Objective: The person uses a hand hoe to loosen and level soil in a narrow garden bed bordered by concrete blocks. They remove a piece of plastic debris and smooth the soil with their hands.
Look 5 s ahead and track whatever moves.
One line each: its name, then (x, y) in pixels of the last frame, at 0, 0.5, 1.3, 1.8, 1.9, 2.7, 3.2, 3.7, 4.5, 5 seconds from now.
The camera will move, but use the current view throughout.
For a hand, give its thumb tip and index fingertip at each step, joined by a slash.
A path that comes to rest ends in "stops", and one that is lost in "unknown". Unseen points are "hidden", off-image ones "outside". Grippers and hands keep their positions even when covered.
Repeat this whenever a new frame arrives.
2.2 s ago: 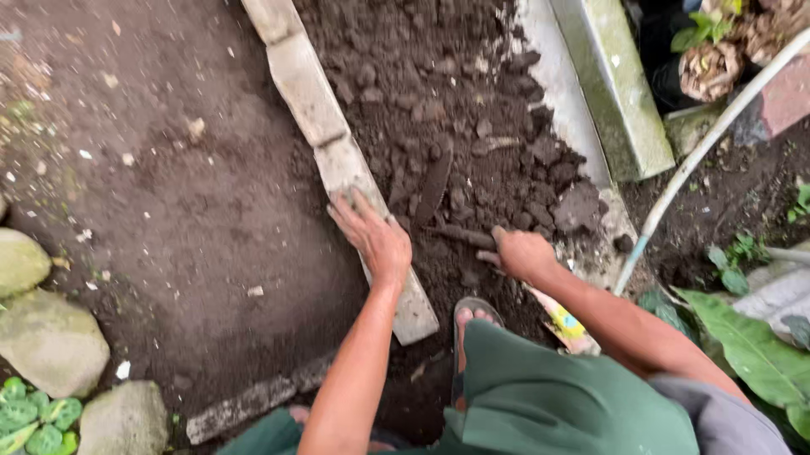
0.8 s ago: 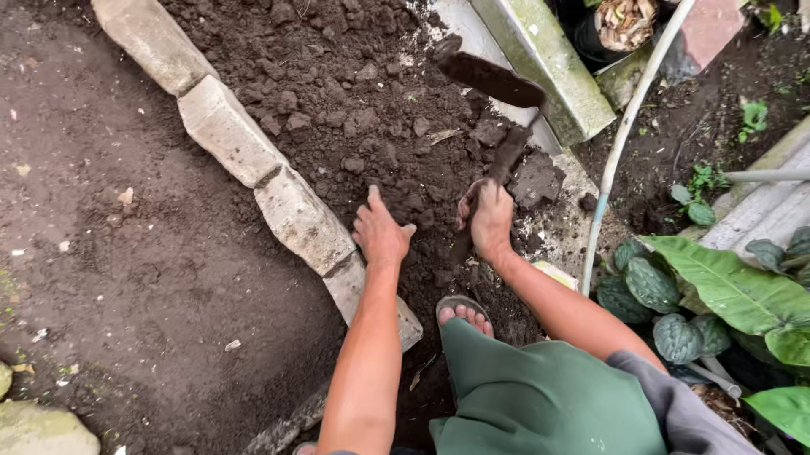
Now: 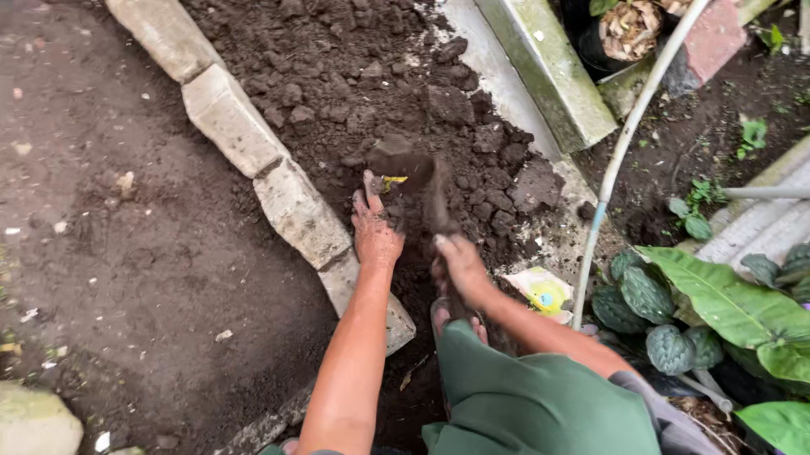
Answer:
hand hoe: (434, 202) (469, 222) (504, 127) (374, 150) stops
long white plastic sheet: (496, 70) (496, 70) (496, 70) (496, 70) (496, 70) (505, 82) (492, 57) (478, 37) (411, 71) (456, 32)
left hand: (412, 226)/(367, 177) (419, 234)/(383, 170) (434, 224)/(437, 184) (406, 263)/(403, 215) (409, 266)/(400, 208) (410, 256)/(388, 211) (409, 255)/(388, 209) (412, 252)/(390, 207) (409, 251)/(390, 206) (408, 248)/(383, 204)
right hand: (433, 240)/(440, 259) (444, 244)/(449, 251) (495, 188)/(509, 171) (468, 162)/(492, 140) (506, 154)/(544, 141) (551, 143)/(562, 153) (523, 151)/(546, 140) (509, 140)/(525, 138) (444, 147)/(449, 163) (446, 169)/(461, 156)

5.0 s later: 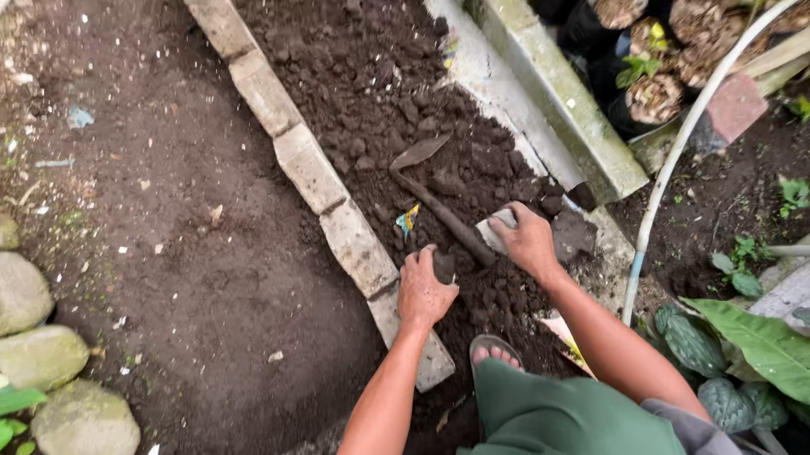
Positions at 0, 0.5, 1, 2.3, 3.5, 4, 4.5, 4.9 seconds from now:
long white plastic sheet: (500, 107) (497, 93) (496, 90) (438, 129) (458, 127) (456, 123) (454, 120) (462, 206)
small white plastic fragment: (496, 230) (552, 184) (510, 175) (463, 283) (331, 323) outside hidden hidden
left hand: (452, 288)/(431, 247) (452, 287)/(429, 248) (450, 288)/(429, 249) (393, 195)/(405, 202) (329, 340)/(314, 322) outside outside (404, 239)/(377, 229)
right hand: (489, 218)/(502, 208) (574, 157)/(575, 166) (525, 156)/(531, 156) (473, 252)/(478, 255) (480, 166)/(501, 144) unknown

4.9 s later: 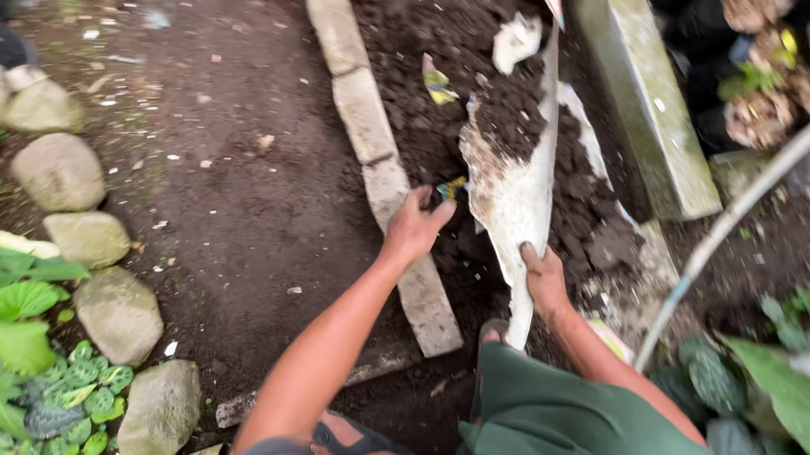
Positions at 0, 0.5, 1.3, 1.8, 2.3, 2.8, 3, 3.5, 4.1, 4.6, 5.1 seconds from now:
hand hoe: (484, 164) (484, 164) (484, 164) (484, 164) (484, 164) (484, 164) (484, 164) (484, 164) (476, 156) (562, 40) (494, 1)
long white plastic sheet: (513, 190) (454, 254) (339, 205) (261, 233) (264, 276) (294, 308) (220, 377) hidden hidden hidden hidden
left hand: (447, 209)/(420, 194) (424, 246)/(418, 240) (313, 286)/(325, 289) (183, 331)/(166, 313) (183, 370)/(167, 352) (245, 334)/(254, 283) (164, 403)/(205, 337) unknown
right hand: (522, 247)/(516, 246) (517, 236)/(495, 228) (370, 164)/(373, 142) (442, 82)/(444, 95) (416, 88)/(407, 86) (282, 285)/(277, 275) (277, 294)/(245, 268) (446, 171)/(445, 153) (527, 213)/(543, 198) (536, 97)/(557, 89) (476, 39)/(475, 58)

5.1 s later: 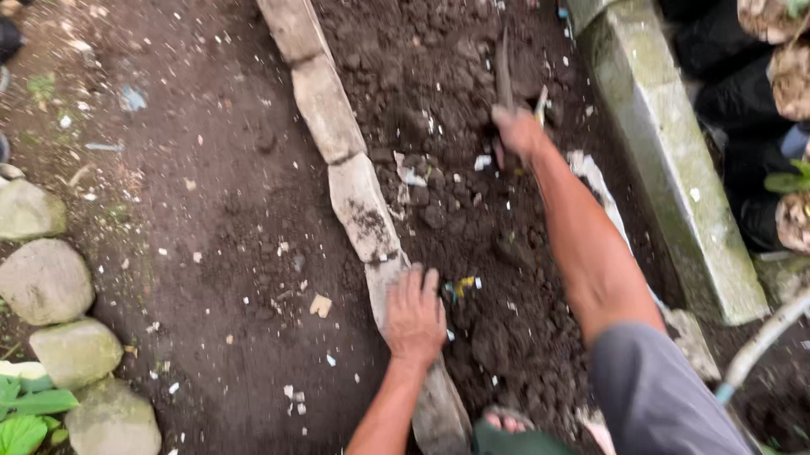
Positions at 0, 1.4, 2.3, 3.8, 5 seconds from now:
hand hoe: (504, 76) (542, 121) (431, 263) (489, 195) (458, 112)
colorful printed plastic sheet: (461, 288) hidden (357, 220) (247, 265) (247, 265)
left hand: (434, 297)/(433, 264) (452, 254)/(416, 266) (358, 245)/(374, 217) (410, 261)/(430, 258) (423, 288)/(449, 286)
right hand: (483, 103)/(482, 120) (519, 178)/(524, 176) (444, 302)/(447, 284) (502, 242)/(513, 247) (440, 160)/(440, 162)

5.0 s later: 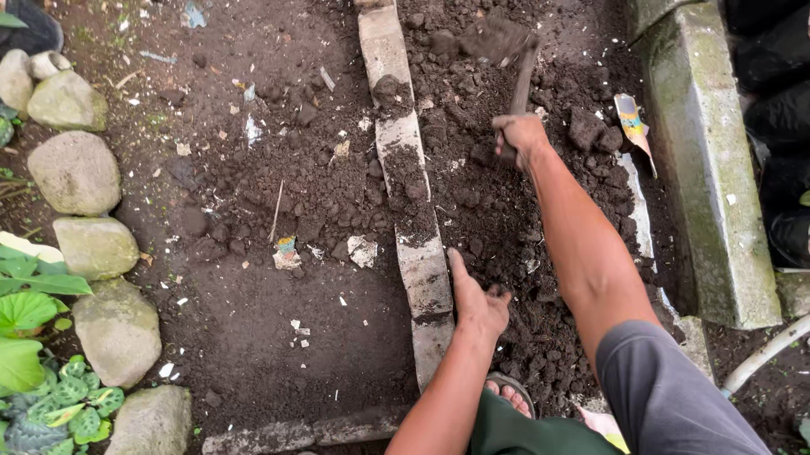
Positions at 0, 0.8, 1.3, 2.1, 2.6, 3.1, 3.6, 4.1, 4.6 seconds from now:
hand hoe: (524, 76) (539, 289) (415, 146) (587, 236) (544, 290) (506, 125) (569, 194) stops
colorful printed plastic sheet: (276, 209) (276, 209) (276, 209) (276, 209) (276, 209) (276, 209) (262, 166) (235, 194) (148, 207)
dirty white plastic scrap: hidden hidden hidden hidden hidden (411, 180) (411, 180) (318, 218) (188, 198)
left hand: (447, 252)/(468, 260) (480, 243)/(455, 251) (338, 171)/(330, 170) (546, 287)/(472, 245) (521, 245)/(457, 222) (271, 205)/(252, 207) (269, 143)/(218, 149) (228, 218)/(222, 219) (119, 244)/(84, 219)
right hand: (489, 128)/(488, 131) (530, 340)/(538, 338) (453, 231)/(469, 210) (579, 294)/(578, 289) (527, 345)/(533, 326) (503, 228)/(521, 205) (442, 193)/(460, 156) (331, 223)/(326, 204) (229, 205)/(223, 195)

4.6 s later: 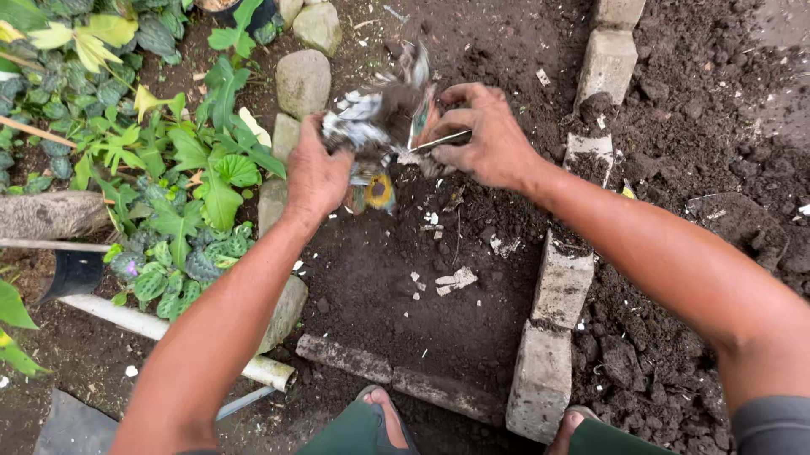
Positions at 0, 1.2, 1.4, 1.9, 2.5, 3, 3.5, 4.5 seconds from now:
colorful printed plastic sheet: (373, 133) (372, 223) (316, 252) (126, 406) outside hidden hidden hidden
left hand: (350, 152)/(331, 124) (357, 241)/(350, 231) (297, 285)/(260, 272) outside (252, 365)/(227, 348) (420, 301)/(420, 286) (389, 288)/(382, 284) (449, 268)/(425, 216)
right hand: (443, 155)/(441, 145) (476, 257)/(473, 202) (480, 154)/(470, 110) (403, 205)/(400, 172) (410, 183)/(415, 176) (467, 206)/(484, 185) (513, 185)/(567, 161) (439, 223)/(428, 226)

